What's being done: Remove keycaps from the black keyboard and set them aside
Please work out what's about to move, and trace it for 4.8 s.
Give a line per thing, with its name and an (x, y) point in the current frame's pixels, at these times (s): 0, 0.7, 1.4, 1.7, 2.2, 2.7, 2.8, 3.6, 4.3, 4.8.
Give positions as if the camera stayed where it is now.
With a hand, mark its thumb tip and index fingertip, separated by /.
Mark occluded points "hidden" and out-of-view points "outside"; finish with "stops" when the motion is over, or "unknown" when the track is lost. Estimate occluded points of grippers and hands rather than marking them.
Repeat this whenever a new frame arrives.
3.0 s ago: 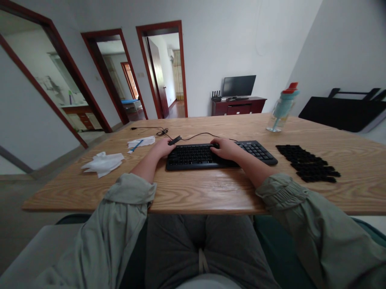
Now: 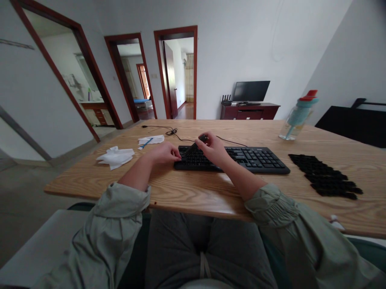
black keycap puller tool: (197, 144) (199, 147) (202, 151) (202, 150) (201, 156) (203, 151) (203, 151) (204, 151) (197, 143) (196, 142)
left hand: (179, 160)/(179, 160) (178, 161)/(181, 163) (181, 160)/(182, 160) (181, 160)/(182, 159) (181, 162)/(183, 163) (180, 160)/(182, 161) (180, 160)/(181, 161) (185, 161)/(184, 161) (192, 149)/(193, 146) (192, 149)/(191, 148)
right hand: (196, 141)/(198, 141) (193, 150)/(198, 147) (196, 152)/(202, 150) (196, 150)/(202, 148) (196, 157)/(200, 154) (197, 152)/(203, 151) (197, 152)/(202, 150) (197, 154)/(200, 150) (200, 154)/(200, 148) (189, 157)/(189, 158)

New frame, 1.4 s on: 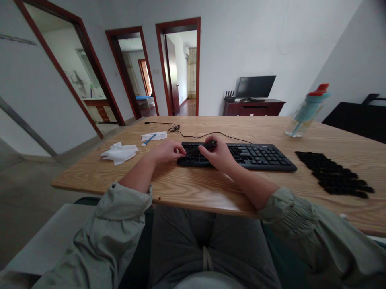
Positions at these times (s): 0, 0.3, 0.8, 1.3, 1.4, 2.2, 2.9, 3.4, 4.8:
black keycap puller tool: (206, 147) (206, 146) (205, 151) (207, 147) (207, 147) (208, 147) (200, 139) (199, 138) (194, 135)
left hand: (184, 156)/(185, 156) (184, 156)/(186, 156) (184, 158)/(186, 159) (183, 156)/(185, 157) (183, 156)/(185, 158) (188, 157)/(188, 157) (196, 145)/(197, 142) (196, 145)/(195, 144) (197, 140)/(195, 145)
right hand: (200, 148)/(206, 146) (200, 146)/(205, 144) (200, 153)/(205, 150) (201, 148)/(207, 147) (201, 148)/(206, 146) (201, 150)/(204, 146) (204, 150)/(204, 144) (193, 153)/(192, 154) (192, 152)/(191, 154)

